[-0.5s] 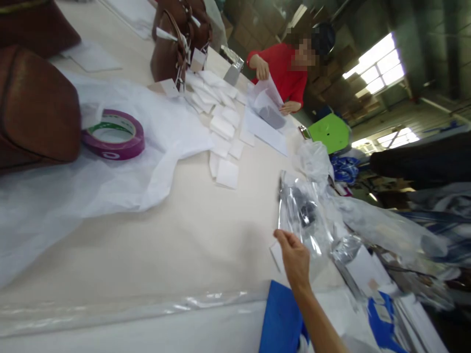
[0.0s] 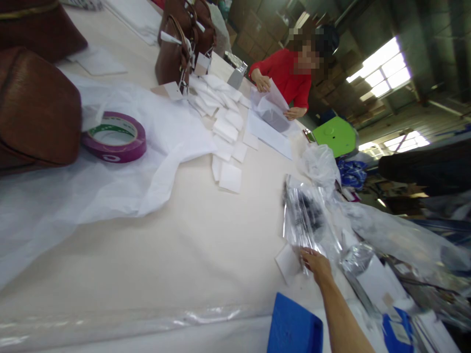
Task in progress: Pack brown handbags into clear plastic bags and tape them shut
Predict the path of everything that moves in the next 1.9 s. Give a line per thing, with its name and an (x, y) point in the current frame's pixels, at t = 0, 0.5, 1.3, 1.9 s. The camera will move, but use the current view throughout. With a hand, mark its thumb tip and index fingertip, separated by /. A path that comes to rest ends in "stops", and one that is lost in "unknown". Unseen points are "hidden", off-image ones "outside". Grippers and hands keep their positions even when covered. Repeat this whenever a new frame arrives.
clear plastic bag with printed warning: (301, 227) (291, 232) (199, 240) (175, 250)

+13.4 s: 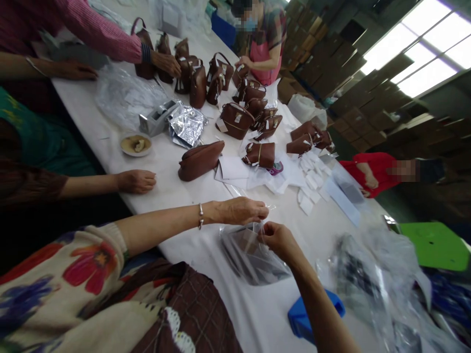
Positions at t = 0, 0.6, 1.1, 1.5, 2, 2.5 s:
clear plastic bag with printed warning: (256, 249) (256, 250) (254, 252) (255, 256) (263, 260) (272, 271)
brown handbag wrapped in white tissue: (252, 256) (250, 255) (247, 257) (248, 261) (257, 262) (263, 272)
left hand: (260, 220)/(259, 222) (257, 213)/(258, 220) (253, 229)/(253, 236) (256, 229)/(257, 225) (256, 209)/(253, 210) (260, 214)/(261, 217)
right hand: (258, 239)/(260, 238) (264, 253)/(259, 257) (267, 259)/(264, 255) (268, 260)/(266, 269) (296, 296)/(294, 301) (311, 330)/(306, 327)

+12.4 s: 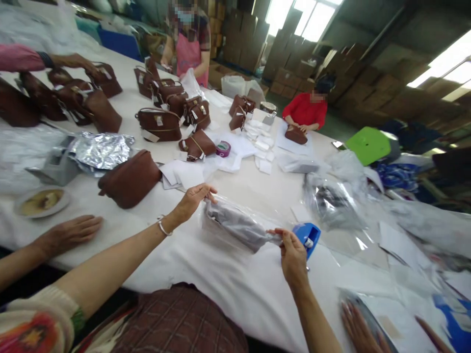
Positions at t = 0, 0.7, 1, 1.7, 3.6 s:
clear plastic bag with printed warning: (239, 224) (237, 235) (253, 196) (232, 224) (236, 219)
brown handbag wrapped in white tissue: (237, 227) (235, 238) (250, 200) (233, 226) (236, 221)
left hand: (209, 189)/(214, 196) (206, 204)/(208, 211) (222, 156)/(222, 167) (199, 219)/(199, 221) (229, 216)/(229, 220)
right hand: (284, 232)/(276, 232) (280, 240)/(274, 240) (304, 197)/(296, 197) (256, 249)/(250, 253) (313, 260)/(311, 259)

